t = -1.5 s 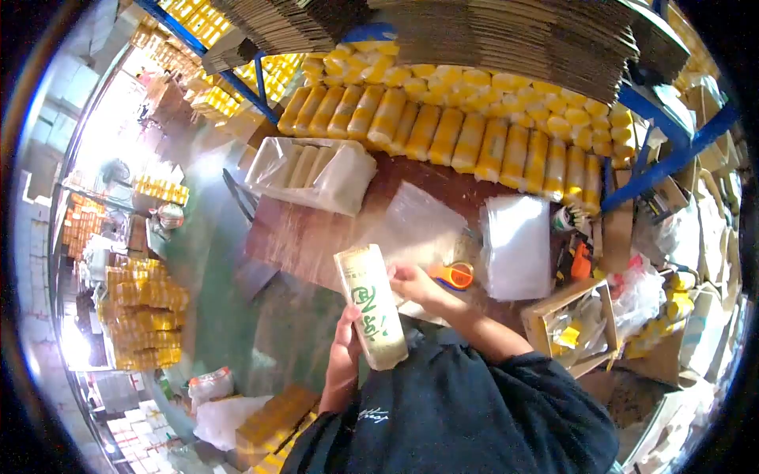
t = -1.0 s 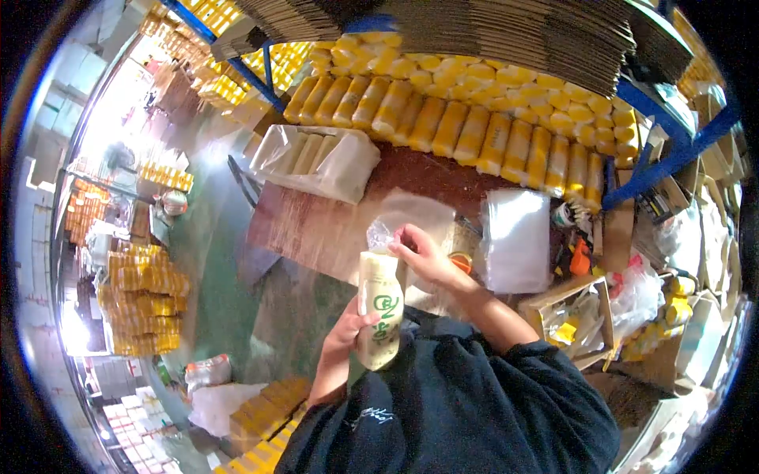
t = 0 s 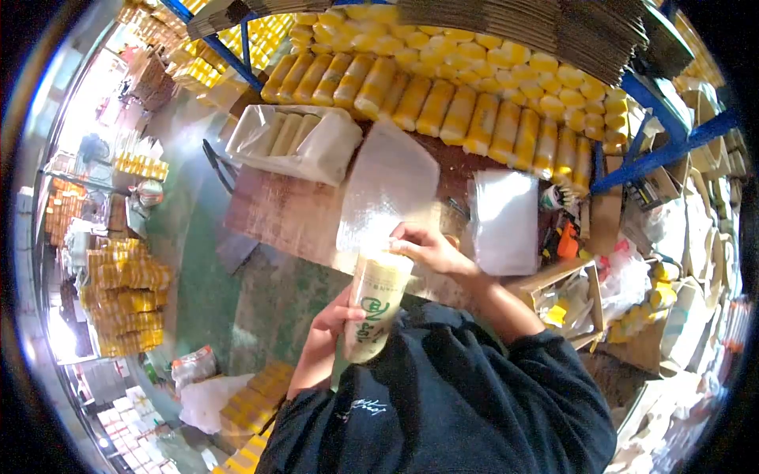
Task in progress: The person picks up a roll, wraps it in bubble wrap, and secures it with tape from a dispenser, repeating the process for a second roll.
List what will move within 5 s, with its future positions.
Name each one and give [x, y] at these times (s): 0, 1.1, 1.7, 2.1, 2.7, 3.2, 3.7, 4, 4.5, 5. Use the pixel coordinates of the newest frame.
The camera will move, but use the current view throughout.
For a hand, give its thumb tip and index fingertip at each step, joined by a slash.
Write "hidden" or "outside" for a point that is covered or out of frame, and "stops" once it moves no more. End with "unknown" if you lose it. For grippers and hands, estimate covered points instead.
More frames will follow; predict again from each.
cream roll with green print: [376, 306] [359, 291] [359, 275] [369, 263] [371, 257] [378, 259] [359, 248] [366, 261] [362, 251] [352, 252]
clear bubble wrap bag: [389, 196] [350, 260] [356, 269] [368, 260] [371, 257] [378, 259] [359, 248] [366, 261] [361, 249] [351, 252]
left hand: [362, 314]/[387, 274] [302, 299]/[333, 275] [346, 265]/[362, 267] [356, 259]/[362, 260] [345, 257]/[347, 255] [348, 252]/[354, 246] [354, 233]/[350, 226] [362, 264]/[357, 270] [375, 248]/[347, 231] [372, 254]/[366, 230]
right hand: [392, 247]/[390, 246] [369, 302]/[365, 296] [356, 281]/[377, 296] [384, 268]/[389, 272] [391, 272]/[392, 266] [412, 272]/[418, 269] [371, 255]/[373, 247] [373, 255]/[381, 252] [401, 267]/[405, 248] [425, 248]/[434, 240]

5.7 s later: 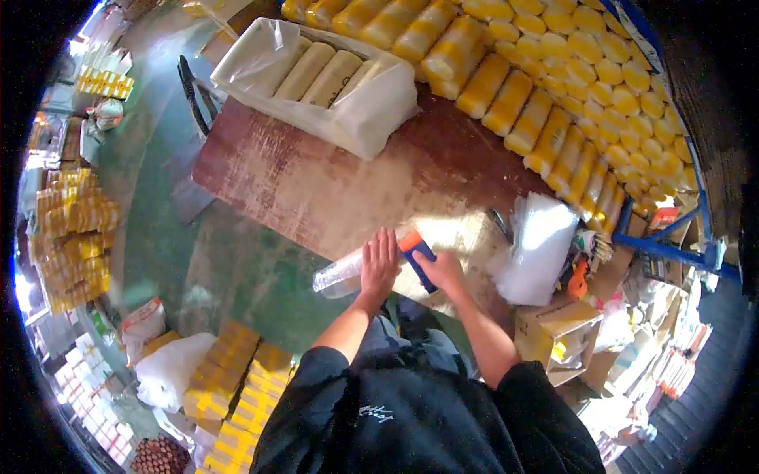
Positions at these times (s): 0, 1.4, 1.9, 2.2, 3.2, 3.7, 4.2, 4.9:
cream roll with green print: [368, 262] [368, 236] [369, 240] [369, 237] [373, 230] [417, 241] [420, 233] [411, 212]
clear bubble wrap bag: [365, 263] [368, 236] [369, 240] [368, 238] [370, 232] [417, 241] [420, 233] [411, 212]
orange and blue tape dispenser: [420, 260] [409, 243] [418, 248] [417, 243] [440, 243] [422, 255] [414, 259] [416, 252]
left hand: [398, 264]/[390, 233] [392, 242]/[376, 208] [396, 252]/[383, 208] [394, 251]/[381, 210] [405, 234]/[394, 194] [399, 270]/[390, 252] [398, 258]/[384, 231] [393, 252]/[374, 212]
right hand: [414, 254]/[429, 267] [409, 242]/[417, 258] [417, 246]/[423, 260] [414, 243]/[421, 259] [434, 243]/[445, 252] [420, 249]/[428, 265] [409, 255]/[423, 269] [412, 251]/[422, 264]

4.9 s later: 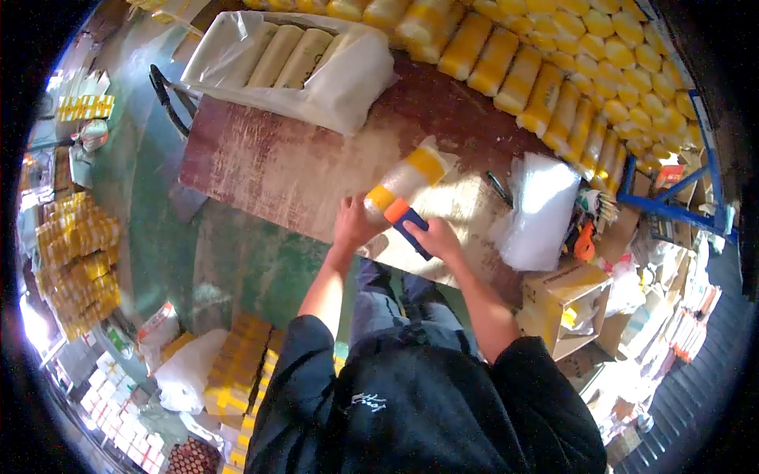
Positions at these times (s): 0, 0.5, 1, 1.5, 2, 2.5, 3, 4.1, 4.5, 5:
cream roll with green print: [401, 184] [395, 177] [385, 179] [377, 180] [385, 182] [371, 162] [397, 251] [394, 230] [383, 241] [378, 237]
clear bubble wrap bag: [401, 184] [395, 177] [385, 179] [377, 180] [385, 182] [371, 162] [397, 251] [393, 225] [384, 237] [378, 237]
orange and blue tape dispenser: [409, 226] [400, 220] [400, 218] [399, 225] [403, 218] [461, 217] stops
left hand: [386, 228]/[363, 189] [386, 223]/[359, 190] [380, 226]/[355, 197] [374, 216]/[351, 188] [389, 221]/[353, 183] [381, 199]/[362, 187] [368, 226]/[403, 226] [394, 249]/[391, 246] [383, 252]/[383, 242] [381, 230]/[384, 205]
right hand: [405, 225]/[418, 238] [397, 220]/[412, 231] [393, 218]/[412, 228] [395, 226]/[412, 232] [396, 219]/[407, 219] [454, 234]/[464, 220] [424, 314]/[410, 291] [398, 214]/[409, 205] [388, 234]/[393, 229] [381, 244]/[393, 218]

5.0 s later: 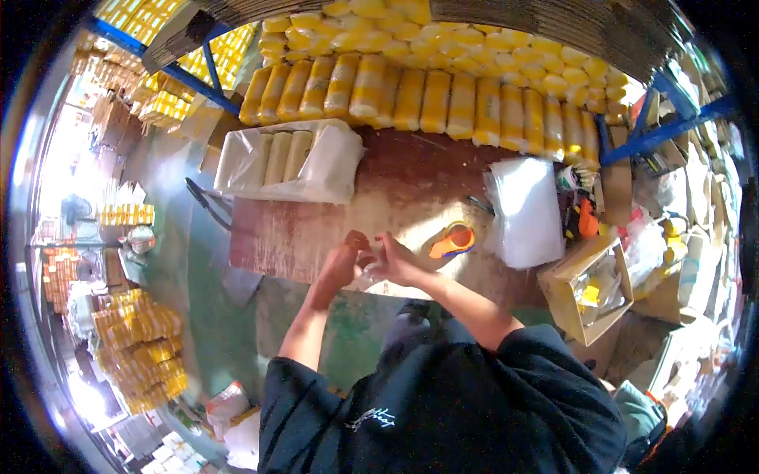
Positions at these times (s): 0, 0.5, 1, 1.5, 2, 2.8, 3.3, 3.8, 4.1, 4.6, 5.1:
cream roll with green print: [368, 265] [378, 268] [383, 269] [388, 264] [368, 251] [335, 253] [351, 258] [357, 253] [367, 256] [376, 255] [369, 259]
clear bubble wrap bag: [368, 265] [378, 268] [383, 269] [388, 264] [368, 251] [335, 253] [351, 258] [357, 253] [367, 256] [376, 255] [369, 259]
orange and blue tape dispenser: [453, 241] [453, 241] [450, 239] [393, 269] [383, 255] [362, 252] [405, 261] [417, 254] [405, 259] [424, 257] [412, 260]
left hand: [369, 260]/[364, 241] [377, 269]/[366, 267] [378, 269]/[363, 258] [385, 271]/[364, 256] [351, 246]/[357, 244] [316, 234]/[316, 229] [355, 247]/[348, 230] [373, 262]/[380, 230] [382, 257]/[376, 217] [399, 260]/[377, 226] [379, 266]/[370, 236]
right hand: [371, 269]/[376, 250] [375, 265]/[389, 258] [448, 256]/[454, 237] [387, 274]/[416, 273] [380, 256]/[398, 262] [353, 252]/[376, 254] [399, 261]/[412, 267] [414, 255]/[429, 263] [401, 257]/[422, 264] [421, 258]/[437, 266] [404, 261]/[424, 259]

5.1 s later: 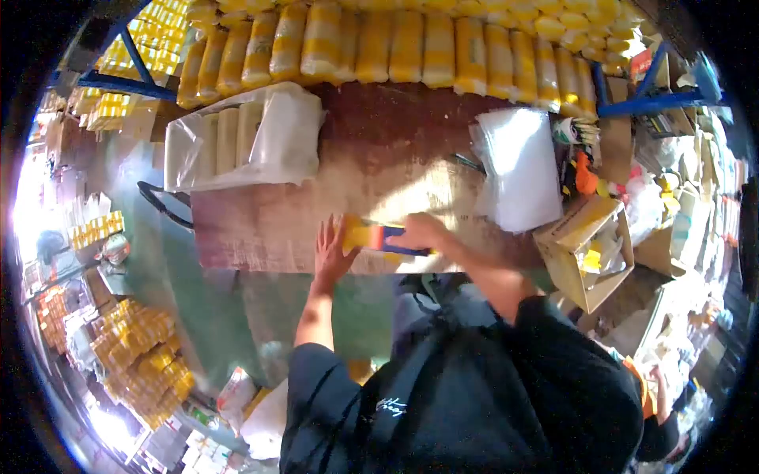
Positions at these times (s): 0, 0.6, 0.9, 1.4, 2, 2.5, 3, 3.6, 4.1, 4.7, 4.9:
cream roll with green print: [347, 235] [380, 237] [393, 248] [383, 248] [356, 262] [378, 168] [357, 34] stops
clear bubble wrap bag: [347, 235] [380, 237] [393, 248] [383, 248] [356, 262] [378, 168] [357, 34] stops
orange and blue tape dispenser: [397, 241] [453, 254] [434, 252] [445, 252] [437, 210] [445, 209] stops
cream roll with green print: hidden hidden hidden hidden hidden hidden [198, 145] [185, 148] [214, 220] [453, 299] [451, 309]
clear bubble wrap bag: hidden hidden hidden hidden [522, 159] [522, 159] [522, 159] [514, 162] [522, 154] [459, 168] [493, 200]
left hand: [359, 248]/[344, 216] [410, 253]/[416, 230] [406, 265]/[392, 225] [399, 253]/[380, 219] [335, 264]/[309, 263] [282, 162]/[293, 158] [200, 150]/[192, 153] [193, 160]/[176, 149] [206, 233]/[198, 220] [446, 298]/[446, 266] [453, 307]/[448, 279]
right hand: [388, 244]/[411, 237] [455, 257]/[469, 256] [440, 259]/[448, 253] [446, 260]/[459, 252] [435, 228]/[443, 213] [407, 195]/[405, 182] [351, 49]/[369, 50] [510, 107]/[522, 118] [548, 146]/[542, 150] [449, 251]/[446, 244] [473, 227]/[470, 233]

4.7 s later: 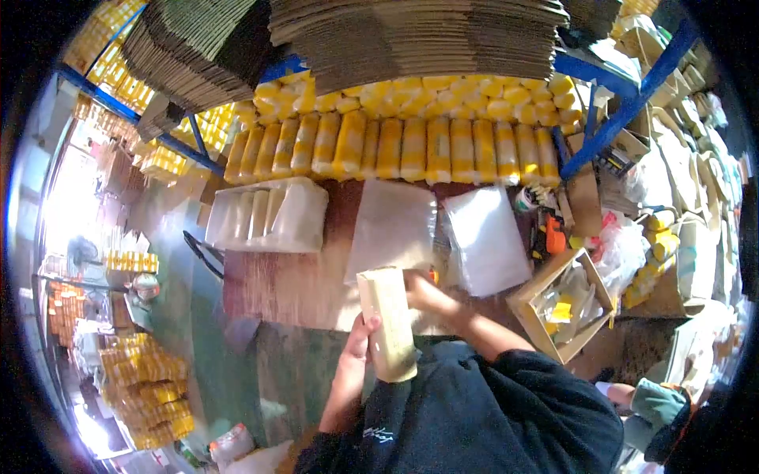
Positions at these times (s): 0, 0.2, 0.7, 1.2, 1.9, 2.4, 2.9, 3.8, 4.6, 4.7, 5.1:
cream roll with green print: [388, 325] [388, 334] [390, 344] [368, 342] [366, 316] [359, 319] [366, 317] [369, 318] [362, 316] [367, 317] [363, 308]
clear bubble wrap bag: [394, 231] [415, 250] [382, 265] [351, 301] [361, 310] [362, 320] [369, 319] [372, 320] [365, 318] [368, 317] [363, 308]
left hand: [375, 318]/[387, 303] [385, 329]/[390, 314] [374, 332]/[383, 316] [338, 356]/[356, 335] [353, 320]/[367, 314] [339, 320]/[341, 315] [350, 304]/[350, 295] [339, 320]/[343, 316] [351, 320]/[338, 323] [364, 321]/[356, 330] [374, 299]/[349, 297]
right hand: [387, 290]/[386, 286] [400, 270]/[401, 276] [390, 331]/[394, 324] [373, 345]/[366, 330] [369, 319]/[376, 321] [381, 335]/[378, 329] [384, 320]/[387, 316] [379, 334]/[383, 331] [370, 324]/[377, 304] [375, 326]/[383, 308] [395, 313]/[394, 295]

